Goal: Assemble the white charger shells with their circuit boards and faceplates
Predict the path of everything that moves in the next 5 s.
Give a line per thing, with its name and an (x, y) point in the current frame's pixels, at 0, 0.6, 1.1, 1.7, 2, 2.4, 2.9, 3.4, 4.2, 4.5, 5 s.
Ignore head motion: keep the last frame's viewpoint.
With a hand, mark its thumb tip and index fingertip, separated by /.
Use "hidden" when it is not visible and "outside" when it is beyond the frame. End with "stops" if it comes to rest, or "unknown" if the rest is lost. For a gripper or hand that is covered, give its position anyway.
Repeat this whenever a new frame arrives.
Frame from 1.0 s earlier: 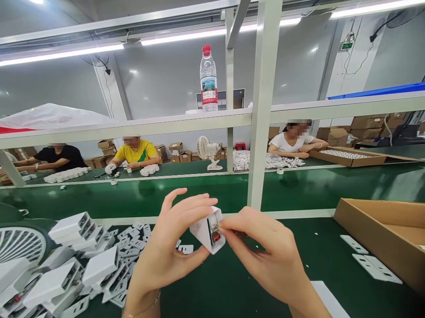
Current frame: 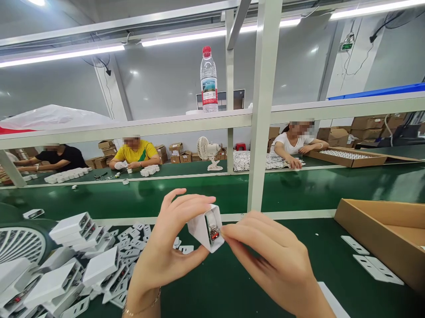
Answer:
white charger shell with circuit board: (207, 229) (204, 228) (202, 229) (201, 230) (199, 231) (197, 230) (203, 223) (204, 224) (208, 226) (207, 226) (205, 224)
thin metal pick: (220, 233) (218, 230) (216, 228) (217, 227) (214, 226) (213, 226) hidden hidden hidden hidden hidden
right hand: (233, 231)/(226, 242) (231, 230)/(221, 240) (228, 226)/(220, 236) (227, 225)/(219, 234) (227, 225)/(216, 234) (226, 226)/(213, 232) (231, 234)/(219, 226) (235, 232)/(223, 231) (232, 230)/(223, 238) (231, 230)/(221, 237) (234, 232)/(219, 232)

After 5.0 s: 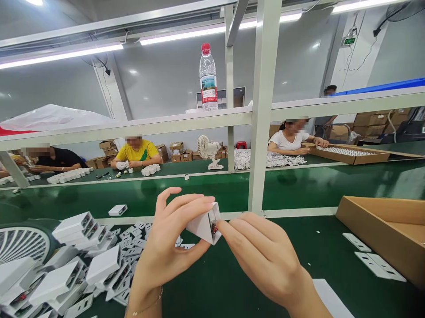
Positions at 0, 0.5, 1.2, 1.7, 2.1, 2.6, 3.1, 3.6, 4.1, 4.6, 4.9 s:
white charger shell with circuit board: (205, 223) (209, 216) (209, 224) (208, 222) (207, 220) (215, 218) (216, 212) (216, 219) (214, 218) (211, 219) (208, 222)
thin metal pick: hidden hidden (224, 220) (222, 221) (221, 220) (228, 217) (231, 219) (268, 229) (225, 220) hidden hidden
left hand: (203, 226)/(214, 208) (209, 220)/(218, 200) (210, 227)/(209, 206) (206, 225)/(211, 206) (204, 221)/(213, 205) (209, 217)/(222, 210) (210, 215)/(226, 216) (212, 222)/(215, 200) (208, 222)/(217, 202) (207, 223)/(218, 204) (205, 224)/(216, 205)
right hand: (234, 231)/(219, 231) (235, 220)/(225, 214) (237, 218)/(227, 224) (233, 223)/(223, 229) (231, 223)/(222, 231) (234, 217)/(230, 229) (230, 219)/(231, 224) (244, 212)/(239, 218) (236, 220)/(227, 227) (238, 223)/(224, 229) (238, 226)/(223, 230)

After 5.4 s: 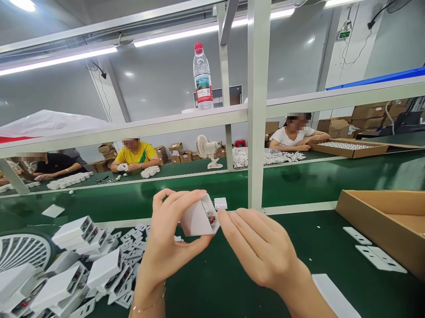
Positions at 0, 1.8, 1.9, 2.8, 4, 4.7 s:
white charger shell with circuit board: (200, 216) (181, 201) (182, 200) (141, 219) (219, 238) (225, 242)
left hand: (201, 219)/(205, 197) (189, 209)/(172, 190) (190, 208)/(173, 189) (167, 227)/(112, 203) (228, 255)/(207, 209) (240, 269)/(213, 200)

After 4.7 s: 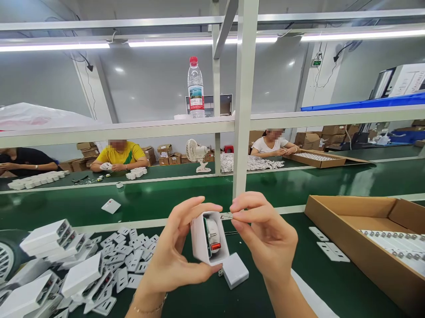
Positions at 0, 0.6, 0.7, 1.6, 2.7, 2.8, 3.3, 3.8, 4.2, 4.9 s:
white charger shell with circuit board: (209, 238) (199, 231) (199, 228) (193, 228) (185, 223) (185, 224) (186, 225) (190, 217) (158, 204) (145, 208)
white charger shell with circuit board: (111, 206) (111, 206) (111, 206) (111, 206) (111, 206) (111, 206) (111, 206) (111, 206) (111, 206) (198, 196)
thin metal pick: (226, 216) (224, 214) (226, 204) (205, 208) (207, 211) (207, 213) (208, 218) (215, 206) (215, 212) (196, 225)
left hand: (220, 261)/(201, 201) (210, 250)/(199, 196) (197, 224)/(199, 185) (206, 203)/(206, 211) (207, 211)/(209, 213) (207, 212)/(208, 215) (208, 218)/(207, 223) (217, 228)/(188, 183) (182, 205)/(149, 178) (172, 217)/(162, 194)
right hand: (233, 218)/(234, 222) (230, 214)/(231, 220) (231, 204)/(233, 209) (215, 208)/(208, 213) (216, 210)/(213, 219) (214, 210)/(213, 218) (209, 219)/(213, 225) (219, 202)/(219, 206) (214, 207)/(213, 211) (203, 205)/(204, 195)

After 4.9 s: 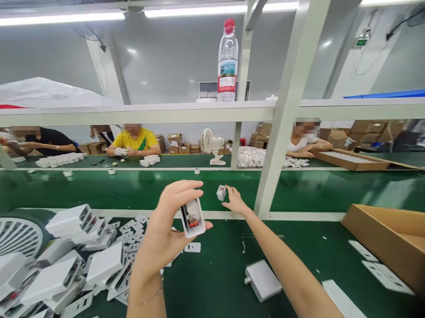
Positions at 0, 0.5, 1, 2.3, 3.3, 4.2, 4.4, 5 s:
white charger shell with circuit board: (192, 216) (199, 213) (188, 226) (96, 264) stops
white charger shell with circuit board: (221, 193) (219, 198) (242, 273) hidden (248, 234) (314, 269) (342, 278) (318, 266)
thin metal pick: (247, 238) (247, 238) hidden hidden hidden (337, 272) (322, 265) (305, 257)
left hand: (209, 222)/(203, 195) (218, 222)/(205, 190) (210, 229)/(200, 192) outside (269, 245)/(228, 193) (251, 245)/(278, 220) (254, 249)/(274, 218) (248, 250)/(268, 219)
right hand: (222, 201)/(223, 190) (218, 205)/(213, 193) (259, 251)/(224, 248) unknown

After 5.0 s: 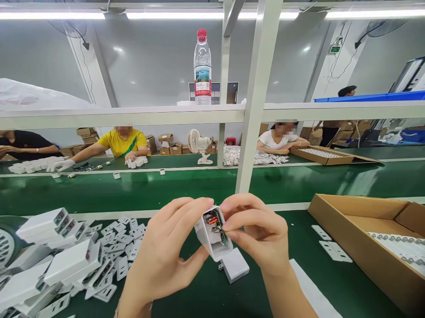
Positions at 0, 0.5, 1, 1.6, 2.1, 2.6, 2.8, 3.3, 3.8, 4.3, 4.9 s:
white charger shell with circuit board: (213, 232) (212, 231) (212, 232) (210, 231) (211, 230) (209, 231) (208, 230) (207, 229) (206, 228) (205, 228) (199, 228)
thin metal pick: (224, 231) (223, 230) (225, 228) (223, 228) (224, 225) (221, 231) (221, 230) (221, 226) (219, 227) (219, 226) (228, 214)
left hand: (201, 235)/(212, 207) (199, 232)/(212, 205) (199, 231)/(214, 205) (201, 232)/(211, 204) (202, 234)/(211, 204) (200, 232)/(211, 205) (201, 232)/(211, 205) (200, 232)/(211, 204) (196, 229)/(209, 204) (195, 228)/(209, 203) (187, 227)/(201, 203)
right hand: (223, 230)/(225, 230) (223, 231)/(223, 231) (227, 226)/(228, 229) (224, 226)/(224, 227) (226, 222)/(225, 224) (222, 228)/(222, 229) (222, 228)/(219, 232) (229, 222)/(222, 230) (229, 224)/(219, 231) (227, 223)/(220, 229) (235, 211)/(232, 214)

